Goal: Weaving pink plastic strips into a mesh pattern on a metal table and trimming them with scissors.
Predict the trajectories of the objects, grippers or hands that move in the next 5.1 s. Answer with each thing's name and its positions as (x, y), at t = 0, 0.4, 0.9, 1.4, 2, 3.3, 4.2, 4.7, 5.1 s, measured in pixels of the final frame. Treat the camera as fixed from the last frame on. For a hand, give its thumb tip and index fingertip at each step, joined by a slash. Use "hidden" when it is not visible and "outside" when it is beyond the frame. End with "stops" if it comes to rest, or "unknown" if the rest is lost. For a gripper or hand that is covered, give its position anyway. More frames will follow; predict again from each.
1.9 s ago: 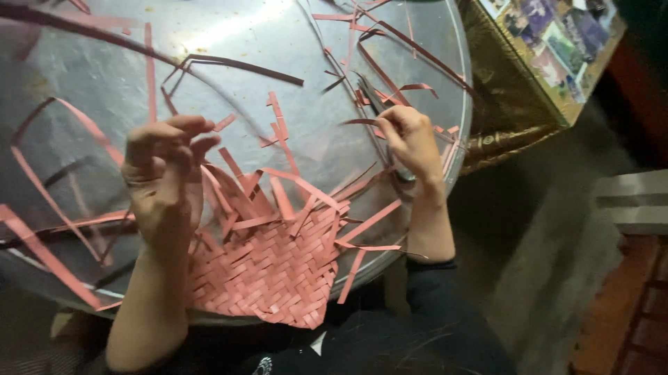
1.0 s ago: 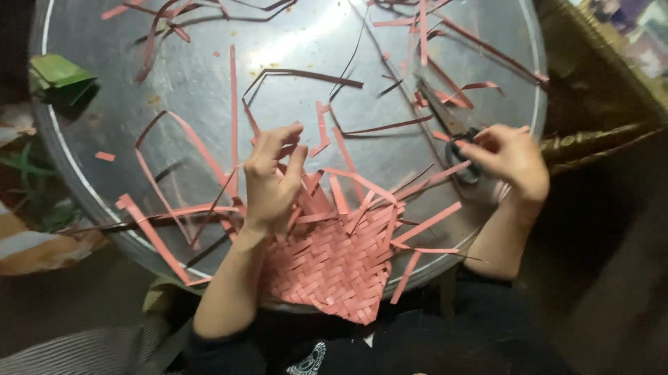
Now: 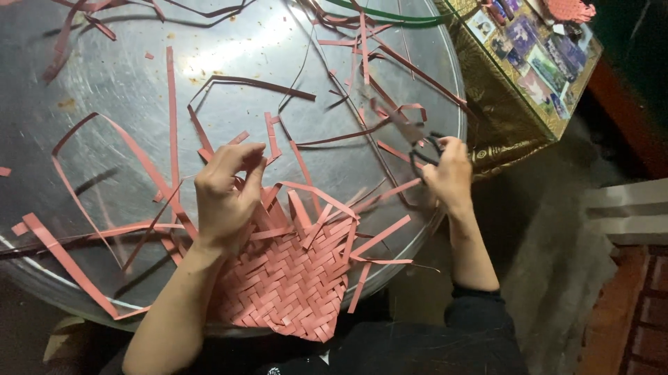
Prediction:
black-handled scissors: (411, 135) (369, 64) (299, 44) (309, 182) (355, 168) (292, 178) (342, 111) (334, 118) (340, 119)
pink woven mat: (287, 279) (287, 279) (287, 279) (287, 279) (287, 279) (287, 279) (287, 279) (287, 279) (296, 291)
long pink plastic strip: (353, 109) (353, 109) (366, 81) (187, 165) (203, 88) (268, 157) (193, 223) (316, 195) (327, 213)
left hand: (264, 159)/(264, 148) (261, 159)/(262, 150) (269, 159)/(270, 153) (257, 163)/(259, 147) (179, 151)/(169, 129) (265, 168)/(250, 163) (252, 174)/(264, 153) (306, 202)/(306, 209) (316, 218)/(317, 224)
right hand: (430, 168)/(441, 143) (348, 83)/(365, 86) (313, 70)/(310, 46) (321, 174)/(329, 167) (382, 190)/(366, 179) (320, 207)/(307, 194) (346, 140)/(365, 126) (352, 147)/(359, 123) (339, 200)/(327, 178)

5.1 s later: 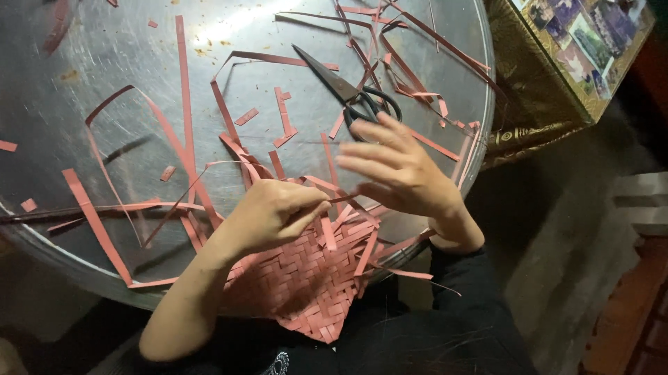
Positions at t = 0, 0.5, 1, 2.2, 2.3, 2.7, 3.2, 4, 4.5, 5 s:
pink woven mat: (303, 276) (301, 277) (308, 251) (310, 246) (309, 247) (315, 249) (315, 249) stops
long pink plastic strip: (336, 199) (462, 151) hidden hidden hidden hidden hidden hidden hidden hidden
left hand: (323, 206)/(324, 212) (297, 206)/(284, 201) (302, 172)/(292, 162) (281, 211)/(297, 199) (282, 212)/(294, 202) (312, 204)/(303, 197) (301, 192)/(289, 213) (291, 189)/(287, 204) (292, 189)/(294, 208) (293, 182)/(294, 209)
right hand: (349, 187)/(336, 163) (482, 169)/(479, 159) (345, 269)/(337, 262) (333, 200)/(337, 198) (328, 202)/(335, 200) (326, 207)/(314, 190) (334, 201)/(325, 197) (323, 179)/(338, 177) (314, 191)/(309, 162) (324, 215)/(329, 206)

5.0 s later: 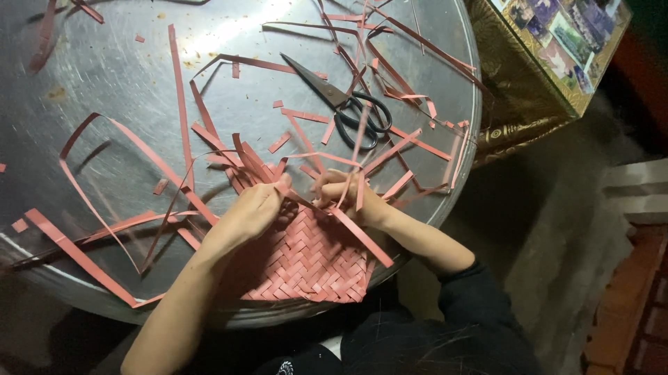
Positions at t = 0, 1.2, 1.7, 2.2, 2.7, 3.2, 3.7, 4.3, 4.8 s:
left hand: (283, 187)/(287, 214) (302, 217)/(298, 213) (293, 212)/(303, 211) (296, 204)/(316, 192) (299, 208)/(307, 211) (292, 217)/(311, 196) (303, 218)/(303, 206) (295, 208)/(301, 214) (293, 219)/(300, 214)
right hand: (316, 218)/(321, 209) (321, 190)/(314, 178) (342, 202)/(343, 193) (336, 203)/(332, 199) (337, 207)/(332, 205) (344, 204)/(338, 200) (351, 197)/(348, 189) (381, 159)/(379, 158) (343, 163)/(337, 157)

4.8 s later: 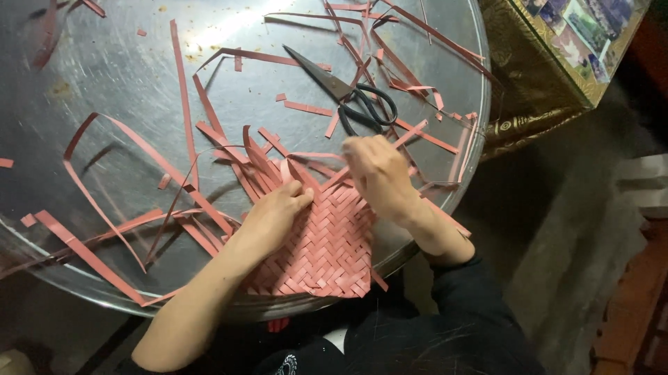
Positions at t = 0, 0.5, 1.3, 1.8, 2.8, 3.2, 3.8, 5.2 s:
pink woven mat: (316, 246) (314, 243) (299, 248) (300, 247) stops
bent pink plastic strip: hidden hidden hidden (145, 139) (148, 69) (164, 64) stops
left hand: (298, 212)/(305, 208) (289, 215)/(307, 198) (260, 207)/(273, 199) (242, 242)/(249, 230) (172, 96)/(186, 112) (162, 151)/(173, 136) (238, 240)/(226, 229) (241, 243)/(229, 226)
right hand: (348, 156)/(343, 149) (335, 164)/(334, 163) (308, 202)/(305, 208) (280, 207)/(272, 204) (289, 222)/(279, 219) (284, 230)/(282, 219) (279, 234)/(254, 230) (260, 232)/(259, 232)

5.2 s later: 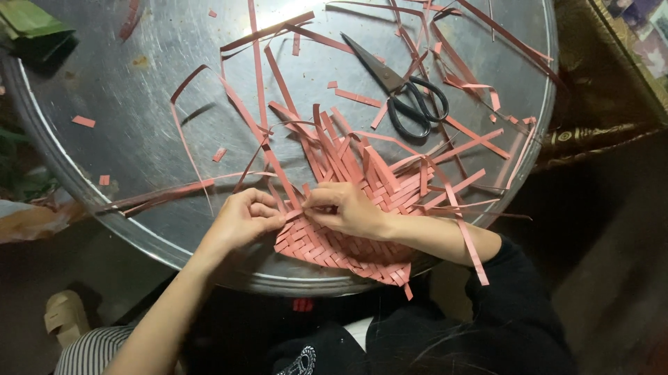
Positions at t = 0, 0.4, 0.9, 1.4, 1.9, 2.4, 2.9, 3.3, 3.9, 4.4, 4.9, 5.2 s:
pink woven mat: (344, 235) (346, 236) (353, 234) (354, 235) (352, 238) (360, 236) (364, 239) (364, 241) (363, 243) (364, 244) (369, 243) (374, 239)
left hand: (284, 222)/(274, 205) (283, 222)/(272, 202) (292, 217)/(283, 198) (297, 217)/(292, 211) (291, 215)/(293, 209) (312, 228)/(302, 213) (316, 226)/(304, 212) (317, 225)/(306, 210) (317, 226)/(318, 211) (316, 225)/(322, 210) (332, 215)/(322, 204) (333, 209)/(333, 197)
right hand: (305, 213)/(304, 213) (302, 208)/(302, 212) (319, 181)/(298, 179) (299, 201)/(291, 180) (312, 221)/(308, 221) (325, 204)/(316, 193) (328, 212)/(329, 203) (330, 231)/(326, 206) (332, 225)/(331, 196) (331, 227)/(336, 201) (340, 229)/(327, 168) (363, 182)/(348, 172)

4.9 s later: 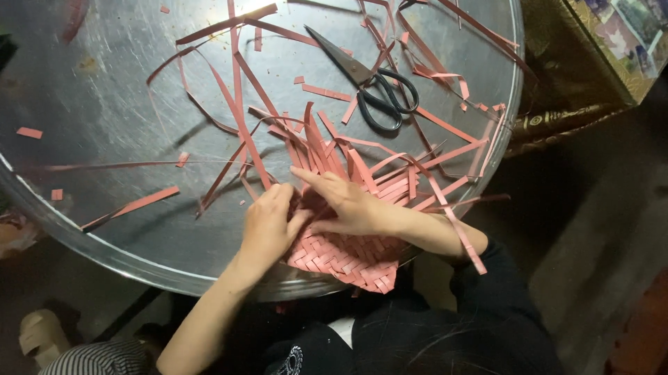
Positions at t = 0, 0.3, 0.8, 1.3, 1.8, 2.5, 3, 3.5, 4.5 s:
left hand: (306, 214)/(294, 203) (307, 208)/(306, 196) (299, 213)/(300, 211) (305, 201)/(299, 199) (302, 198)/(297, 196) (299, 198)/(297, 187) (302, 202)/(289, 170) (302, 206)/(297, 190) (302, 208)/(298, 200)
right hand: (313, 228)/(295, 167) (334, 178)/(317, 169) (333, 177)/(316, 176) (332, 185)/(317, 171) (334, 185)/(324, 165) (305, 202)/(301, 175) (303, 190)/(294, 160) (300, 186)/(295, 168) (308, 198)/(307, 178)

